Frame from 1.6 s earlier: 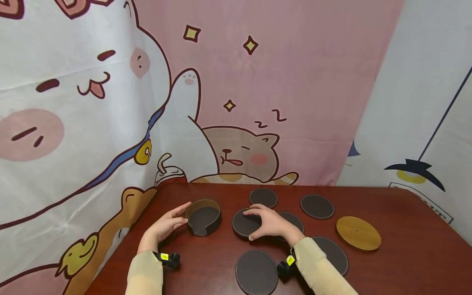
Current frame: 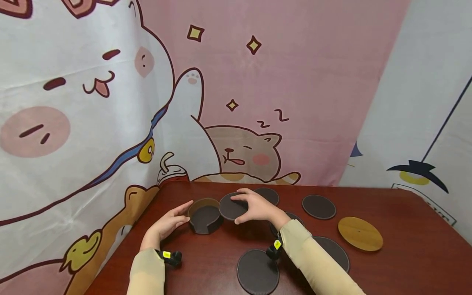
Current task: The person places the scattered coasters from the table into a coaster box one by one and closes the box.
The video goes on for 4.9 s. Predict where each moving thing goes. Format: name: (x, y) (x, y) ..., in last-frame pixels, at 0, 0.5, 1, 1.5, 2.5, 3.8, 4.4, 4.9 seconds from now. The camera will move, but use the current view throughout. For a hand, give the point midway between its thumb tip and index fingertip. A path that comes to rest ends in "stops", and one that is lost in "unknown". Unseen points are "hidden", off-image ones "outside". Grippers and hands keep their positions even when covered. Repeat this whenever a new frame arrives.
dark round coaster: (234, 206) (215, 205) (205, 209) (203, 212) (206, 219) stops
dark round coaster: (266, 197) (266, 197) (266, 197) (266, 197) (266, 197) (266, 197) (264, 198) (270, 183)
right hand: (238, 210) (219, 208) (210, 212) (206, 215) (233, 200) (264, 201) (265, 199) (270, 186)

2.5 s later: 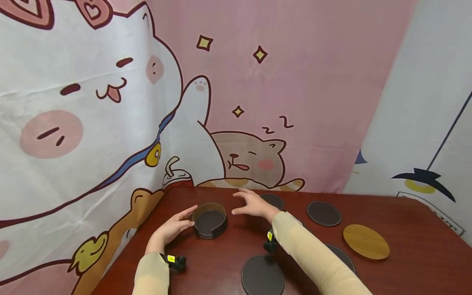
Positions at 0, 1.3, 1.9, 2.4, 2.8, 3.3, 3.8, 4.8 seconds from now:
dark round coaster: (271, 202) (271, 202) (268, 203) (274, 187) (275, 183) (263, 190) (242, 198) (211, 211)
right hand: (238, 204) (269, 206) (269, 204) (274, 191) (275, 187) (263, 194) (243, 200) (213, 214)

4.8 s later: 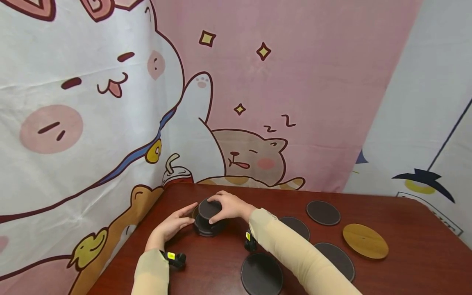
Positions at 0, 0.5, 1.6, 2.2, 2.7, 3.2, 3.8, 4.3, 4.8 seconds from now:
dark round coaster: (212, 209) (207, 215) (210, 219) stops
right hand: (213, 212) (209, 217) (248, 241) (262, 281) stops

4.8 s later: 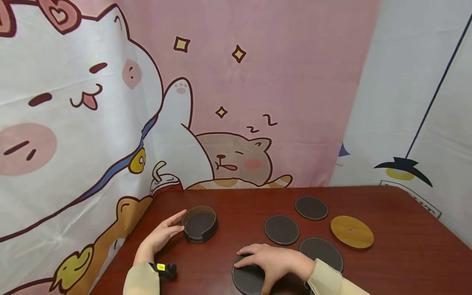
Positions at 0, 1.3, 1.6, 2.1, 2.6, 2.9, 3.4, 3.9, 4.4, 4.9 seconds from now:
dark round coaster: (252, 275) (230, 236) (216, 230) (198, 220) (197, 219) (196, 219) (197, 221) (198, 224) stops
right hand: (252, 282) (231, 245) (218, 238) (198, 226) (196, 221) (195, 221) (195, 223) (198, 225) (209, 221) (252, 223)

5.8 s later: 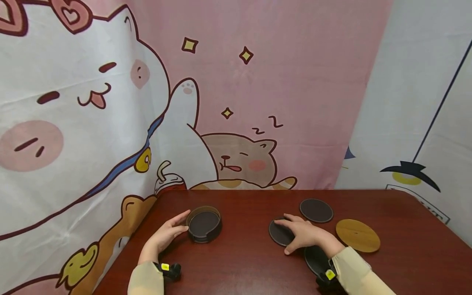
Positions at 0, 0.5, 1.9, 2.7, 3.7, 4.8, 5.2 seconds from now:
dark round coaster: (285, 233) (284, 232) (283, 216) (269, 215) (224, 214) (200, 221) (201, 223)
right hand: (284, 237) (285, 237) (284, 217) (270, 220) (226, 219) (201, 223) (201, 224)

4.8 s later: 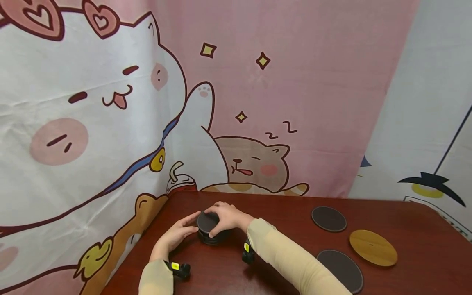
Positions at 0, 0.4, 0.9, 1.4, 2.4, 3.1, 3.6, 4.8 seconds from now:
dark round coaster: (329, 219) (329, 219) (329, 219) (329, 219) (329, 219) (328, 217) (326, 217) (321, 200)
right hand: (211, 225) (212, 226) (229, 221) (279, 220) (330, 217) (330, 220) (328, 219) (323, 204)

